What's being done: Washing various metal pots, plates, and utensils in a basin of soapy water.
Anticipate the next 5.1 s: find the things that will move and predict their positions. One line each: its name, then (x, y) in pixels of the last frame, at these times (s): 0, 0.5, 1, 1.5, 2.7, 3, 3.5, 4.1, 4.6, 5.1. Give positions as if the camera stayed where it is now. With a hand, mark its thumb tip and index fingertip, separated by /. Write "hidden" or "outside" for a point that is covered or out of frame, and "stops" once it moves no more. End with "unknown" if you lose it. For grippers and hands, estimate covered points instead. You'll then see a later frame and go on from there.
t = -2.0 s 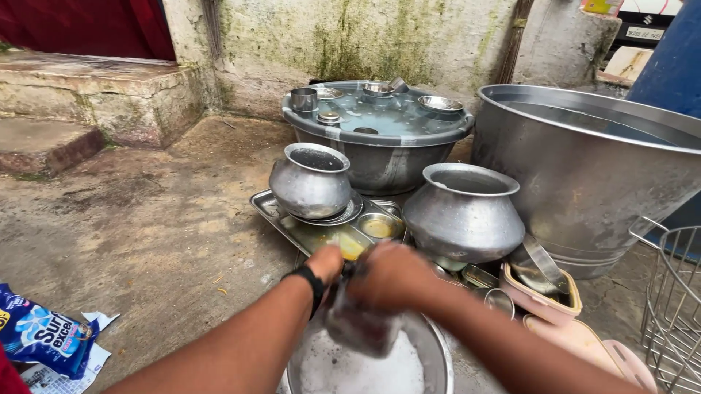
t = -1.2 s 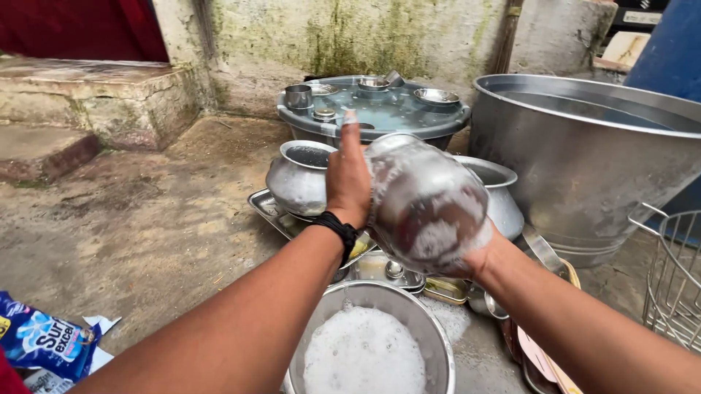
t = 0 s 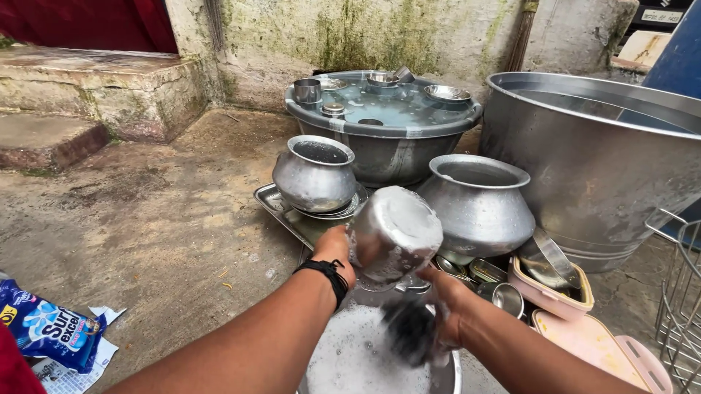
small steel pot: (394, 235) (408, 232) (404, 127) hidden hidden hidden (369, 88) stops
black scrubber: (410, 328) (382, 346) (382, 346) (382, 346) (382, 346) (382, 346) (382, 346) (376, 363) (373, 326) (412, 304)
steel spoon: (403, 255) (403, 255) (403, 255) (403, 255) (404, 259) (405, 239) (406, 198) (362, 351) hidden hidden
left hand: (349, 225)/(365, 223) (376, 192)/(365, 197) (381, 133)/(383, 136) (399, 100)/(399, 102) (391, 252)/(386, 250) (371, 235)/(369, 240) (383, 223)/(380, 220) (355, 354)/(352, 355) (354, 340)/(364, 353) (392, 298)/(382, 305)
right hand: (422, 268)/(425, 301) (436, 206)/(396, 232) (444, 120)/(411, 129) (409, 99)/(398, 104) (410, 273)/(393, 261) (404, 266)/(396, 266) (411, 196)/(409, 195) (386, 382)/(373, 335) (375, 317)/(372, 305) (405, 294)/(419, 283)

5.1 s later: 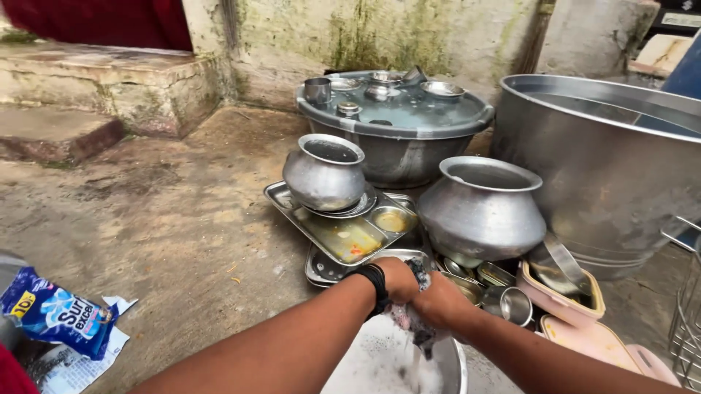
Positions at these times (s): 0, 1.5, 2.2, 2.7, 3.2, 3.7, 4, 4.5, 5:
black scrubber: (417, 306) (388, 300) (377, 296) (419, 276) (411, 297) (412, 274) (426, 231) (426, 219) (427, 225)
steel spoon: hidden (376, 231) (355, 232) (385, 267) hidden hidden hidden hidden (416, 213)
left hand: (397, 300)/(388, 307) (380, 237)/(383, 240) (349, 224)/(352, 224) (377, 265)/(380, 274) (384, 291)/(389, 296) (385, 272)/(387, 279) (399, 232)/(388, 235) (399, 212)/(403, 218) (400, 220)/(401, 216)
right hand: (410, 297)/(424, 286) (382, 273)/(374, 283) (369, 272)/(363, 283) (400, 271)/(405, 280) (407, 298)/(412, 296) (411, 274)/(404, 264) (429, 224)/(419, 220) (424, 212)/(417, 208) (431, 214)/(424, 209)

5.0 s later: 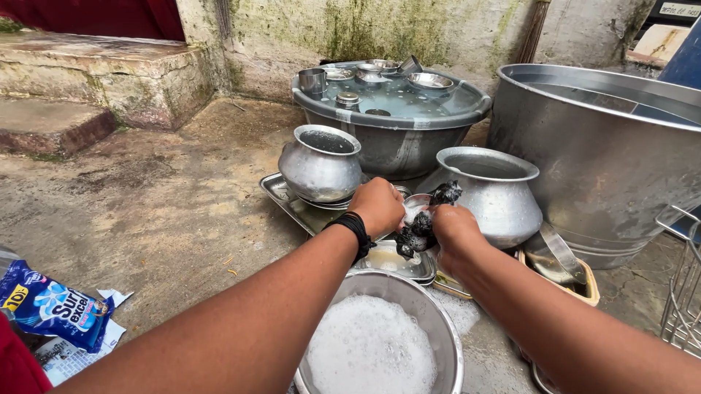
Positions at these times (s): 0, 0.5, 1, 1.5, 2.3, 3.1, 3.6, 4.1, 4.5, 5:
black scrubber: (425, 221) (407, 312) (376, 345) (376, 345) (376, 345) (376, 345) (376, 345) (393, 296) (399, 241) (403, 217)
steel spoon: (414, 208) (372, 253) (369, 215) hidden hidden hidden hidden hidden hidden hidden
small rectangular steel box: (450, 286) (450, 286) (450, 286) (450, 286) (442, 283) (437, 243) (352, 287) (346, 312) (397, 254) (397, 227)
left hand: (398, 216)/(399, 212) (372, 231)/(375, 224) (372, 227)/(370, 220) (381, 90)/(383, 111) (435, 251)/(432, 252) (417, 246)/(413, 250) (365, 264)/(362, 266) (345, 272)/(348, 281) (371, 190)/(387, 219) (391, 175)/(399, 214)
right hand: (429, 210)/(422, 205) (400, 285)/(399, 291) (386, 244)/(374, 255) (394, 86)/(388, 94) (452, 294)/(446, 275) (452, 225)/(448, 236) (388, 329)/(390, 296) (397, 265)/(386, 273) (394, 201)/(390, 209) (404, 181)/(400, 193)

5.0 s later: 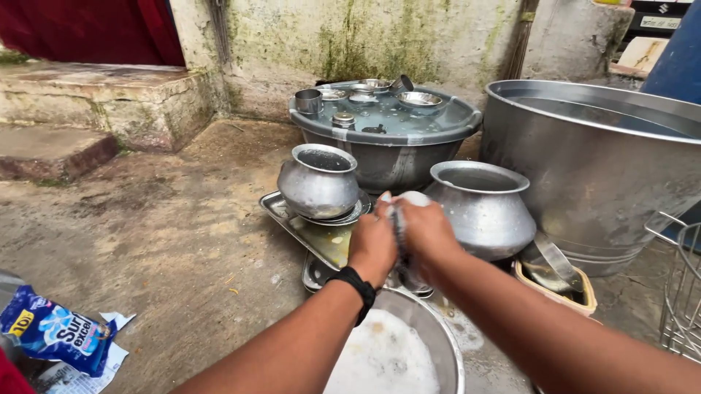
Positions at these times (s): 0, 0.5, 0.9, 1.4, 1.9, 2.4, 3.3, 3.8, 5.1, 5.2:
black scrubber: (399, 233) (439, 250) (436, 245) (432, 248) (428, 252) (423, 202) (373, 263) hidden (390, 282) (386, 280)
small rectangular steel box: (392, 243) (411, 240) (411, 237) (409, 243) (406, 248) (376, 254) (362, 267) (387, 283) (381, 284) (377, 284)
left hand: (384, 193)/(394, 230) (403, 193)/(414, 218) (401, 214)/(418, 215) (373, 225)/(393, 222) (368, 231)/(388, 242) (357, 230)/(369, 234) (349, 226)/(379, 239) (376, 241)/(402, 250) (383, 240)/(394, 253) (377, 238)/(391, 250)
right hand: (397, 199)/(395, 210) (442, 214)/(425, 211) (450, 213)/(425, 212) (384, 212)/(410, 188) (439, 192)/(431, 213) (442, 160)/(432, 167) (379, 279)/(381, 255) (382, 278)/(397, 273) (385, 279)/(391, 267) (382, 281)/(384, 272)

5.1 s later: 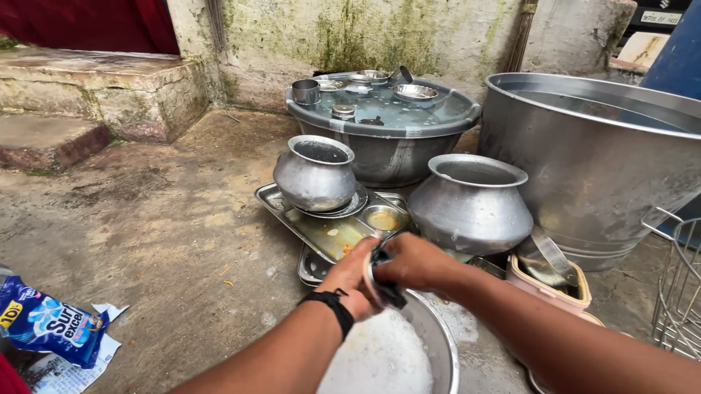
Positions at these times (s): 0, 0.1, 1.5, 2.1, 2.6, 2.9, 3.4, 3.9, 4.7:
black scrubber: (386, 276) (382, 273) (391, 217) (430, 215) (422, 209) (412, 202) (415, 182) (389, 201) (384, 233)
small rectangular steel box: (377, 278) (373, 278) (405, 277) (413, 239) (398, 222) (396, 236) (396, 231) (382, 233) (385, 257)
left hand: (379, 234)/(389, 246) (373, 232)/(386, 244) (355, 210)/(384, 238) (373, 206)/(395, 220) (396, 210)/(408, 214) (393, 217)/(411, 221) (368, 232)/(384, 233) (367, 204)/(395, 207) (383, 215)/(398, 235)
right hand: (381, 272)/(386, 261) (378, 275)/(379, 266) (383, 218)/(404, 205) (452, 190)/(446, 199) (433, 197)/(432, 192) (411, 202)/(415, 191) (435, 161)/(423, 172) (394, 208)/(409, 187) (381, 246)/(395, 234)

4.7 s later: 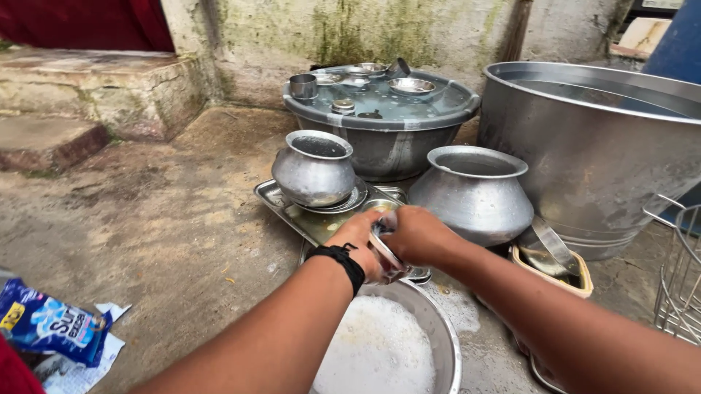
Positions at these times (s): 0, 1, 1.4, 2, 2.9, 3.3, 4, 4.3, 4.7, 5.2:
black scrubber: (384, 228) (396, 253) (387, 248) (407, 252) (383, 324) stops
small rectangular steel box: (387, 252) (380, 270) (384, 278) (354, 270) (381, 190) hidden hidden hidden hidden hidden
steel tumbler: (498, 286) (498, 286) (498, 286) (498, 286) (498, 286) (498, 286) (498, 286) (492, 284) (490, 270) (371, 260)
left hand: (384, 210)/(399, 230) (372, 232)/(380, 247) (379, 242)/(394, 254) (350, 231)/(356, 245) (345, 184)/(360, 188) (367, 104)/(377, 111) (422, 226)/(430, 233) (430, 226)/(440, 235) (426, 224)/(437, 232) (358, 239)/(366, 255)
right hand: (382, 241)/(397, 229) (375, 252)/(374, 267) (375, 258)/(387, 269) (405, 227)/(390, 244) (393, 187)/(384, 192) unknown

